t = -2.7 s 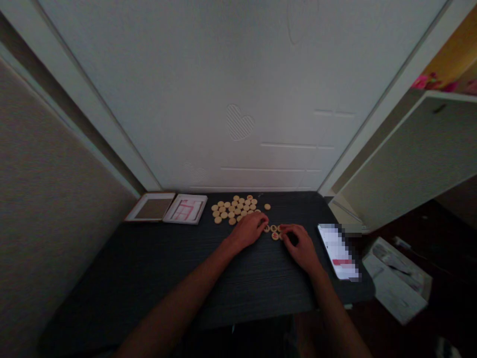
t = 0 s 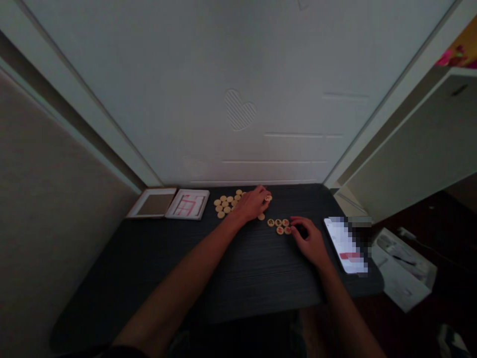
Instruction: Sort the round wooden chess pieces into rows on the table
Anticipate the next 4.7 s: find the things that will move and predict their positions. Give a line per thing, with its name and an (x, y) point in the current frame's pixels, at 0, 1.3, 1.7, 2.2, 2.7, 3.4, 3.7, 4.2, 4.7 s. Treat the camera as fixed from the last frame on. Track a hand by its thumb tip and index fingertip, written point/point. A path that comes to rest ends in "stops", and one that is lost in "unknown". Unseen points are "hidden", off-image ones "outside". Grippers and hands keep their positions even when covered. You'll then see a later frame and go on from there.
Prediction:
round wooden chess piece with red character: (268, 198) (265, 206) (264, 211) (268, 227) (272, 233) stops
left hand: (269, 202)/(272, 197) (266, 211)/(269, 206) (267, 216)/(264, 211) (271, 227)/(272, 222) (273, 234)/(273, 232) (272, 237)/(274, 220) stops
right hand: (293, 228)/(292, 226) (292, 228)/(291, 225) (292, 228)/(291, 225) (292, 229)/(292, 225) (286, 231)/(283, 222) (285, 233)/(280, 220) (284, 233)/(278, 222) (284, 233)/(278, 223) (292, 231)/(287, 225)

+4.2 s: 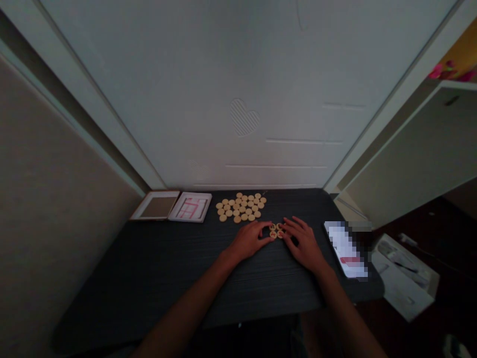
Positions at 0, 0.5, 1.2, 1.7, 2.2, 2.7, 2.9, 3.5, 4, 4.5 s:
round wooden chess piece with red character: (237, 219) (237, 219) (237, 219) (237, 219) (237, 219) (234, 225) (234, 229) (238, 233) (261, 245) (263, 247)
left hand: (273, 240)/(273, 226) (272, 239)/(273, 226) (272, 239)/(272, 226) (235, 222)/(238, 214) (234, 229)/(240, 220) (231, 232)/(239, 223) (231, 236)/(238, 231) (238, 239)/(242, 233) (262, 251)/(265, 242) (264, 255)/(266, 246)
right hand: (285, 237)/(279, 227) (292, 235)/(288, 228) (292, 234)/(287, 228) (295, 231)/(290, 225) (295, 230)/(291, 225) (294, 230)/(291, 225) (294, 231)/(291, 225) (294, 232)/(290, 226) (269, 253)/(262, 246) (268, 253)/(260, 249)

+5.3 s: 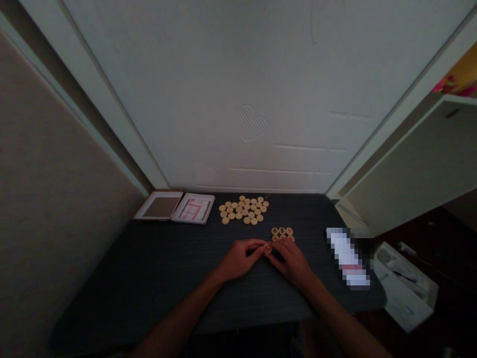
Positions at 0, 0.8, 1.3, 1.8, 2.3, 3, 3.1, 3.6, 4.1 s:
round wooden chess piece with red character: (268, 249) (267, 248) (268, 250) (268, 248) (268, 252) (269, 252) (268, 252) (266, 239) (264, 234)
left hand: (267, 249)/(271, 248) (270, 248)/(272, 259) (268, 247)/(269, 260) (267, 248)/(266, 261) (265, 250)/(264, 265) (269, 251)/(265, 267) (269, 251)/(268, 262) (266, 239)/(266, 240) (264, 233)/(263, 234)
right hand: (269, 257)/(268, 246) (270, 256)/(268, 245) (271, 258)/(267, 245) (270, 259)/(267, 243) (271, 259)/(266, 243) (269, 260)/(266, 243) (269, 260)/(265, 243) (275, 252)/(272, 237) (286, 245)/(280, 239)

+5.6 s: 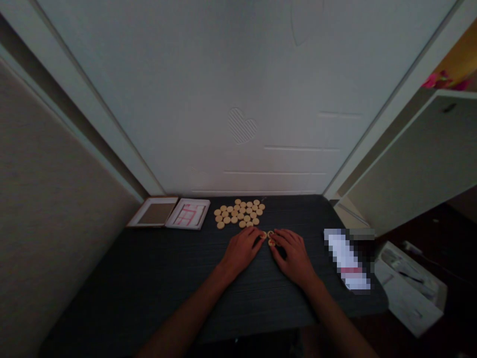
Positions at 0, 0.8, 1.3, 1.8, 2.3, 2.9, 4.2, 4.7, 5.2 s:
round wooden chess piece with dark character: (242, 224) (242, 229) (249, 236) (269, 253) (271, 258) (269, 255) (270, 256) stops
left hand: (263, 239)/(265, 238) (241, 240)/(245, 232) (251, 241)/(252, 234) (272, 258)/(267, 251) (272, 260)/(269, 257) (271, 255)/(269, 255) (269, 253)/(271, 255) (273, 262)/(271, 261) (271, 259)/(271, 258)
right hand: (274, 247)/(270, 236) (274, 248)/(272, 236) (275, 253)/(270, 243) (271, 259)/(270, 251) (270, 260)/(272, 258) (267, 262)/(271, 259) (268, 261)/(275, 266) stops

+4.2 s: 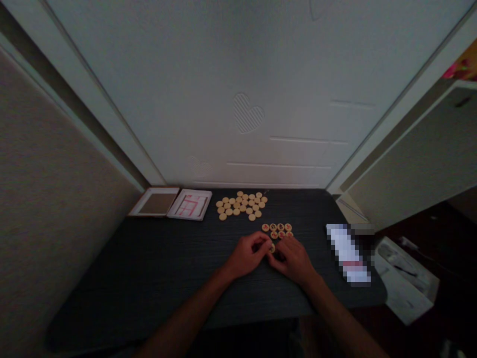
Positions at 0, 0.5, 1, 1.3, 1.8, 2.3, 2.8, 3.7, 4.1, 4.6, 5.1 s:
round wooden chess piece with dark character: (272, 248) (273, 252) (273, 251) (271, 251) (272, 250) (265, 250) (252, 252) (250, 255) (258, 244) (263, 239) (265, 235)
left hand: (272, 244)/(274, 247) (276, 254)/(274, 253) (274, 251)/(274, 250) (273, 247)/(273, 250) (272, 247)/(273, 250) (266, 252)/(267, 249) (254, 253)/(255, 250) (250, 260)/(252, 249) (259, 250)/(261, 245) (262, 244)/(263, 238) (263, 242)/(263, 235)
right hand: (270, 253)/(277, 258) (271, 255)/(276, 258) (269, 253)/(277, 258) (267, 256)/(277, 259) (269, 254)/(275, 258) (265, 262)/(269, 259) (259, 263)/(257, 257) (261, 255)/(256, 254) (294, 249)/(287, 255) (288, 240)/(291, 228) (286, 242)/(286, 226)

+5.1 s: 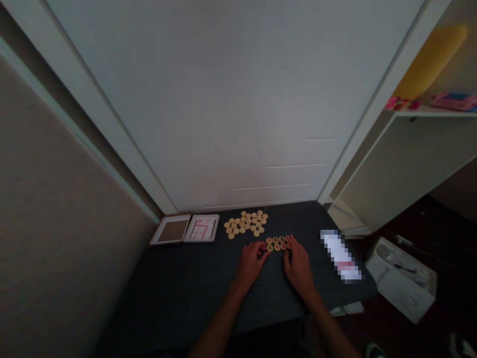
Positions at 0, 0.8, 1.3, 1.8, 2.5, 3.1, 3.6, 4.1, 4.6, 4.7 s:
left hand: (269, 254)/(268, 248) (267, 252)/(266, 244) (266, 250)/(265, 242) (233, 250)/(235, 244) (230, 248)/(229, 257) (229, 247)/(229, 257) (230, 248)/(230, 256) (242, 255)/(244, 256) (247, 257)/(247, 256) (248, 256)/(248, 255)
right hand: (288, 252)/(287, 238) (288, 249)/(287, 238) (290, 247)/(289, 238) (285, 235)/(283, 226) (269, 214)/(268, 213) (275, 220)/(271, 218) (252, 265)/(243, 263) (248, 261)/(247, 255) (248, 264)/(245, 252) (248, 263)/(246, 250)

